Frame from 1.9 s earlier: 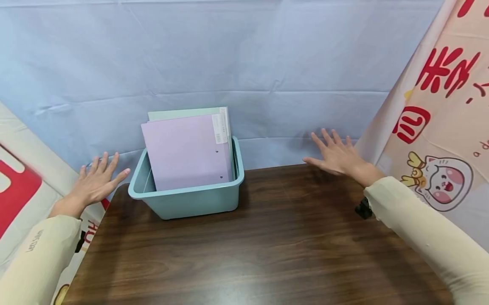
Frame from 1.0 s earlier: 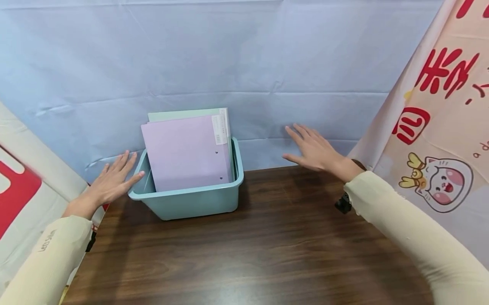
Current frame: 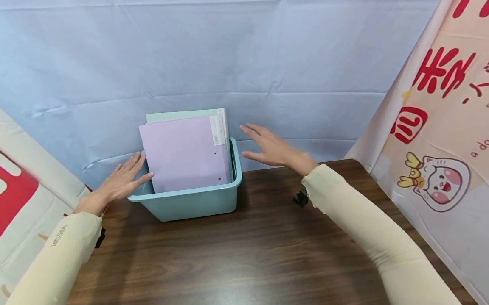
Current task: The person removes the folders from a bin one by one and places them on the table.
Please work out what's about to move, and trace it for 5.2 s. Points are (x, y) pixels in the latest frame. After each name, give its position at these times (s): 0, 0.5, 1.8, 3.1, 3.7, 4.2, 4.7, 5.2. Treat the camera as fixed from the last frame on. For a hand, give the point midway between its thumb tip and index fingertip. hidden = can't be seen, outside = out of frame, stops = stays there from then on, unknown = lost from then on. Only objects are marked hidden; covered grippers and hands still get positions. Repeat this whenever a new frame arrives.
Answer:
purple folder: (186, 157) (186, 157) (186, 157) (182, 157) (180, 159) (186, 153) (194, 145) (199, 132)
right hand: (247, 140) (234, 139) (219, 140) (207, 148) (211, 147) (217, 140) (225, 130) (233, 119)

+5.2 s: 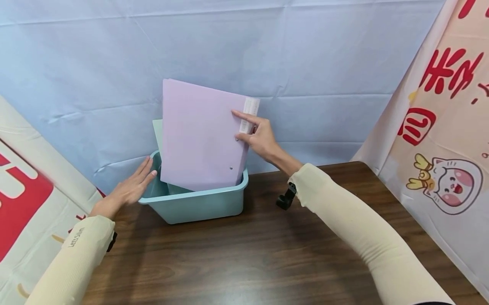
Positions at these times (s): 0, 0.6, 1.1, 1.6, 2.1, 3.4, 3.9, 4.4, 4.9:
purple folder: (206, 137) (213, 122) (224, 110) (237, 100) (254, 100) (303, 122) (313, 136) (320, 151) (325, 169)
right hand: (239, 125) (251, 111) (265, 103) (281, 93) (299, 91) (351, 97) (358, 108) (362, 121) (358, 135)

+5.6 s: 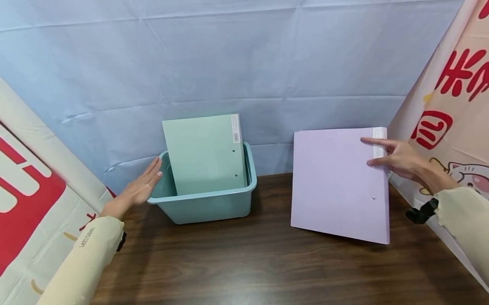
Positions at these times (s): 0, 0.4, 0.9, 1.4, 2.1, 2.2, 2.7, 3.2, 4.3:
purple folder: (341, 184) (342, 188) (347, 193) (354, 197) (362, 200) (361, 201) (362, 203) (367, 204) (371, 206)
right hand: (369, 150) (366, 154) (368, 161) (372, 166) (368, 171) (368, 172) (367, 176) (371, 178) (372, 182)

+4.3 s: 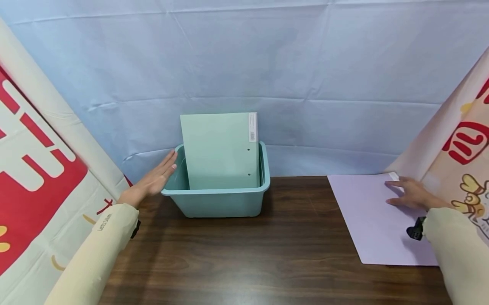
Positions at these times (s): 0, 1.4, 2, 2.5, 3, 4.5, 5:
right hand: (393, 193) (384, 175) (357, 163) (331, 154) (301, 144) (255, 142) (247, 140)

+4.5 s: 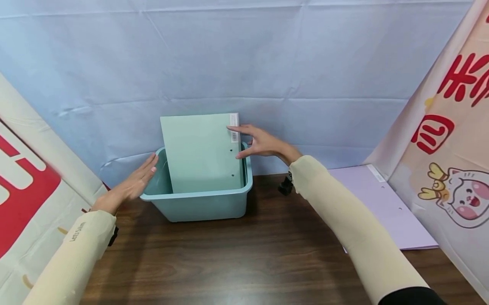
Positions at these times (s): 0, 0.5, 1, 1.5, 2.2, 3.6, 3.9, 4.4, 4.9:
mint green folder: (202, 154) (203, 154) (201, 159) (204, 156) (208, 143) (241, 98) (254, 100) (273, 124) (287, 143)
right hand: (238, 142) (230, 141) (225, 142) (227, 138) (239, 124) (295, 85) (309, 88) (324, 103) (334, 116)

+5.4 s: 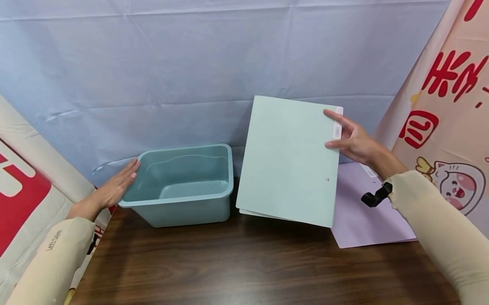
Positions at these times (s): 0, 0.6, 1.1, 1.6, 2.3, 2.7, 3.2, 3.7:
mint green folder: (291, 161) (294, 181) (287, 193) (283, 198) (279, 202) (278, 204) (280, 207) (281, 210)
right hand: (331, 129) (326, 146) (313, 158) (308, 165) (299, 170) (299, 173) (299, 176) (299, 179)

